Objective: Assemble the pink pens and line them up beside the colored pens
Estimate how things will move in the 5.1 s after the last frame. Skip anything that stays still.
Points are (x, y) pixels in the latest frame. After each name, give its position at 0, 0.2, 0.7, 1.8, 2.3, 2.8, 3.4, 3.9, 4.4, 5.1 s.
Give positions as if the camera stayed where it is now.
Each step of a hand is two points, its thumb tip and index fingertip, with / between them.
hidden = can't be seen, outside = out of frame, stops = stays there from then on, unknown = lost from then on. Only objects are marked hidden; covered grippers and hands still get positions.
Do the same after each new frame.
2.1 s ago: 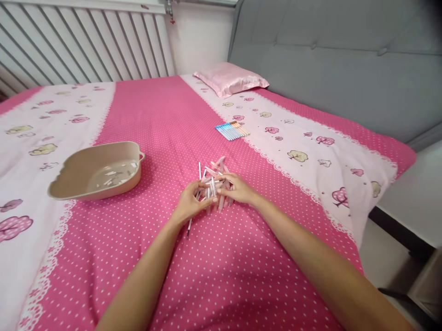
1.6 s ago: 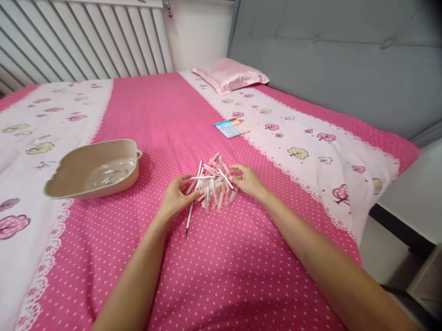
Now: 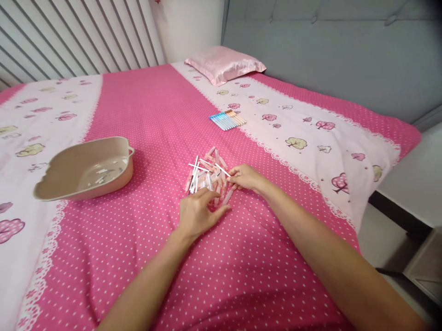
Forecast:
white pen refill: (223, 170) (223, 170) (224, 167) (231, 138) (227, 141) (221, 145) (217, 148) (209, 163) (206, 167) (198, 172)
pale pink pen barrel: (227, 198) (227, 197) (222, 199) (205, 180) (207, 179) (208, 180) (208, 180) (207, 181) (205, 181) (199, 186)
left hand: (227, 204)/(217, 200) (226, 203)/(220, 200) (217, 204)/(217, 203) (205, 185)/(206, 178) (206, 187)/(206, 179) (209, 187)/(208, 179) (210, 188)/(209, 180) (209, 188)/(209, 180) (211, 186)/(209, 178) (205, 188)/(204, 183)
right hand: (227, 181)/(226, 182) (228, 180)/(228, 183) (229, 176)/(228, 180) (223, 151)/(240, 122) (222, 154)/(240, 117) (214, 160)/(230, 121) (212, 163)/(222, 125) (211, 166)/(208, 146) (213, 169)/(202, 152) (215, 170)/(203, 147)

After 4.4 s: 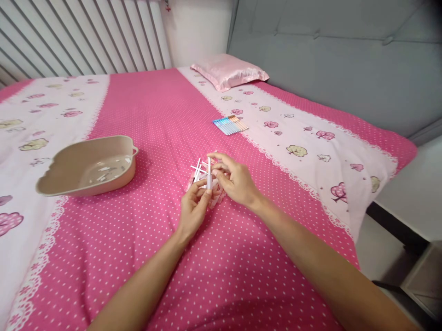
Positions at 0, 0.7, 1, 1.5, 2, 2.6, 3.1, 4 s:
white pen refill: (209, 169) (202, 174) (195, 172) (196, 171) (197, 172) (198, 172) (204, 173) (217, 177)
pale pink pen barrel: (209, 183) (204, 187) (198, 185) (199, 186) (200, 186) (201, 187) (205, 187) (213, 190)
translucent pink pen top: hidden hidden hidden hidden (229, 174) (237, 169) (235, 151) (231, 144)
left hand: (213, 189)/(212, 181) (207, 190)/(206, 185) (201, 190)/(201, 185) (202, 190)/(202, 185) (202, 190)/(202, 186) (204, 190)/(203, 186) (208, 192)/(207, 188) (214, 199)/(216, 193)
right hand: (216, 171)/(206, 155) (218, 173)/(208, 150) (234, 178)/(227, 174) (231, 196)/(225, 193) (227, 179)/(227, 178) (234, 175)/(235, 177) (228, 159)/(226, 158) (223, 153)/(219, 151)

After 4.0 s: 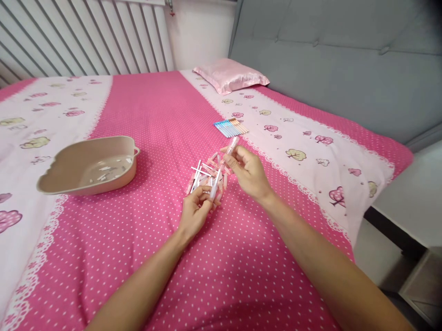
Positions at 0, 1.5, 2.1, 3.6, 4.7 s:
translucent pink pen top: (232, 146) (219, 158) (217, 161) (218, 164) (216, 164)
left hand: (215, 200)/(217, 194) (213, 198)/(215, 192) (213, 198)/(215, 192) (215, 190)/(222, 191) (219, 194)/(219, 193)
right hand: (225, 155)/(220, 153) (215, 167)/(217, 175) (213, 168)/(211, 172) (214, 178)/(204, 164) (209, 180)/(209, 172)

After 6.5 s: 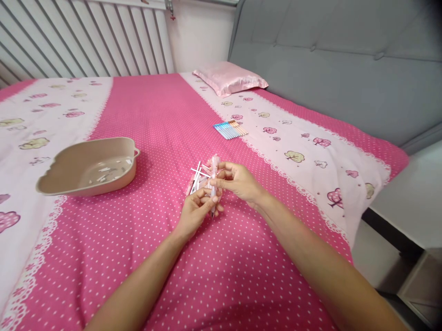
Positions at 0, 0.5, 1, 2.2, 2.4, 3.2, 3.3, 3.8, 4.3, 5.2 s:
pale pink pen barrel: (213, 195) (217, 186) (220, 188) (221, 187) (221, 188) (220, 188) (220, 189) (221, 192) (219, 186) (218, 189)
translucent pink pen top: (215, 167) (228, 157) (225, 157) (227, 156) (227, 157) (225, 155) (226, 155) (223, 160) (225, 154) (221, 158)
left hand: (220, 196)/(219, 197) (215, 193)/(228, 197) (225, 201)/(223, 207) (222, 201)/(220, 208) (225, 203)/(218, 209) (221, 202)/(220, 209) (223, 204)/(218, 210) (227, 207)/(219, 211) (221, 201)/(221, 207) (219, 203)/(222, 210)
right hand: (208, 182)/(210, 170) (220, 167)/(219, 156) (218, 170)/(219, 160) (219, 168)/(221, 160) (217, 168)/(218, 161) (220, 170)/(215, 157) (218, 172)/(215, 159) (215, 173)/(211, 164) (220, 172)/(214, 159) (219, 172)/(210, 161)

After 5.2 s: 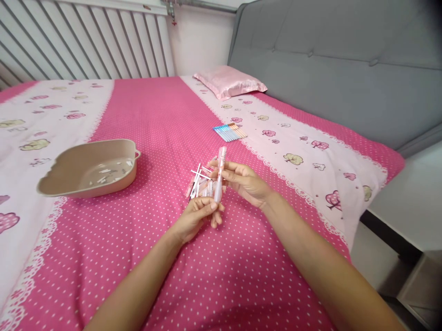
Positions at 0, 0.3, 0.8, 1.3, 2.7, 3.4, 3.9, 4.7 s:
pale pink pen barrel: (218, 191) (218, 191) (218, 192) (219, 192) (247, 160) (238, 154) stops
translucent pink pen top: (222, 160) (223, 159) (222, 160) (221, 160) (241, 144) (226, 144) stops
left hand: (220, 205)/(222, 212) (220, 204)/(223, 212) (224, 207)/(221, 212) (225, 207)/(220, 214) (191, 143)/(192, 150) (181, 158)/(184, 162) stops
right hand: (220, 174)/(210, 163) (219, 175)/(213, 163) (219, 177)/(213, 165) (218, 178)/(214, 168) (247, 164)/(248, 167) (242, 157)/(243, 158) (239, 156)/(241, 157) (243, 160)/(243, 157)

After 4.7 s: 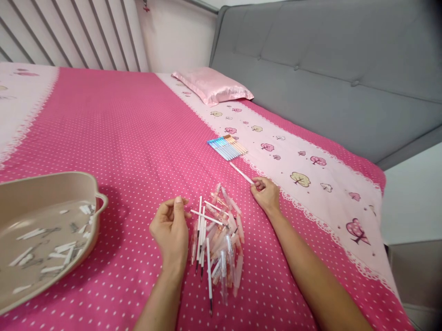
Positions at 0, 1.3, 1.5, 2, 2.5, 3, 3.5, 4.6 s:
left hand: (181, 199)/(185, 201) (180, 198)/(184, 200) (180, 197)/(184, 200) (178, 198)/(182, 200) (177, 197)/(181, 200) (177, 196)/(181, 199) (191, 203)/(187, 203) (199, 217)/(206, 213)
right hand: (254, 186)/(252, 180) (254, 185)/(253, 179) (254, 185)/(253, 180) (265, 168)/(264, 162) (277, 172)/(278, 167) (350, 206)/(357, 205) (341, 200)/(359, 193) (254, 227)/(240, 217)

